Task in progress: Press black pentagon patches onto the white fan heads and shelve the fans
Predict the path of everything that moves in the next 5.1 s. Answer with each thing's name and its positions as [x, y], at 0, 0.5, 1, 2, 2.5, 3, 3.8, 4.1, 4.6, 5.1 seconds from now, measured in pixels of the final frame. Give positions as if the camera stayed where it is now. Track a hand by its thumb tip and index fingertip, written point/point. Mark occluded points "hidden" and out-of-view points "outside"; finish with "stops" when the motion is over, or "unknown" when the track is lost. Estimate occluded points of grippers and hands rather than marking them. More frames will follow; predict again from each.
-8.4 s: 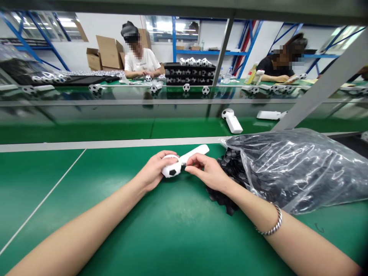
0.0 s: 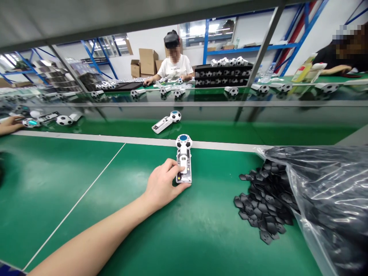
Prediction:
white soccer-ball fan with open handle: [184, 157] [184, 158] [193, 149] [242, 136] stops
left hand: [187, 182]/[183, 170] [189, 184]/[183, 170] [200, 161]/[193, 139] [241, 159]/[240, 141] [240, 162]/[242, 147] [242, 163]/[241, 145] [207, 159]/[204, 142] [240, 158]/[238, 137] [243, 155]/[240, 143] [242, 155]/[240, 144]

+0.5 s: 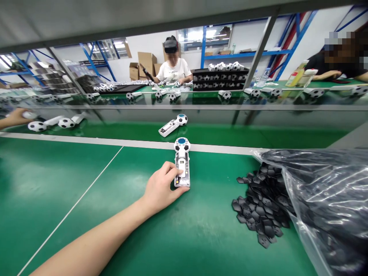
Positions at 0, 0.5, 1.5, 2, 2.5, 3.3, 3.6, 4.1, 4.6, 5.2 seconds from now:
white soccer-ball fan with open handle: [182, 161] [192, 152] [239, 139] stops
left hand: [187, 188]/[182, 174] [199, 164]/[191, 142] [239, 162]/[237, 144] [238, 166]/[239, 150] [240, 167]/[239, 148] [205, 163]/[202, 145] [238, 161]/[236, 141] [240, 158]/[238, 147] [239, 159]/[237, 147] [236, 164]/[235, 150]

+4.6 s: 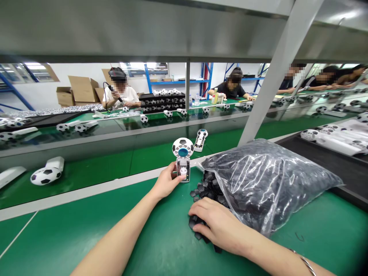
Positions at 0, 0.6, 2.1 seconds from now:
right hand: [195, 228]/[191, 218] [196, 228]/[191, 217] [171, 158]/[171, 143]

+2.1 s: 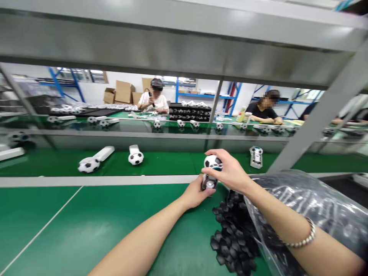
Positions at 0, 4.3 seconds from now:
left hand: [215, 191]/[211, 179] [110, 185]/[99, 174]

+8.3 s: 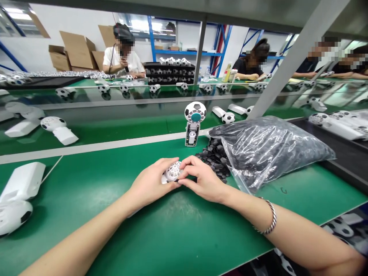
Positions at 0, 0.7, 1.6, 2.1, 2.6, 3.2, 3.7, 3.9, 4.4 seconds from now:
white soccer-ball handheld fan: [170, 174] [171, 172] [168, 171] [167, 170] [172, 167] stops
left hand: [178, 183]/[179, 160] [174, 183]/[174, 161] [168, 181]/[180, 161] [182, 181]/[178, 162] [180, 186]/[181, 164] [175, 186]/[181, 164] [178, 187]/[183, 168] [179, 184]/[183, 169] [183, 192]/[182, 171]
right hand: [182, 181]/[182, 182] [194, 168]/[195, 169] [191, 178]/[181, 182] [183, 177]/[185, 173] [199, 175]/[198, 172] [199, 175]/[196, 176] [185, 182]/[184, 182] [183, 181]/[186, 181] [204, 191]/[200, 186]

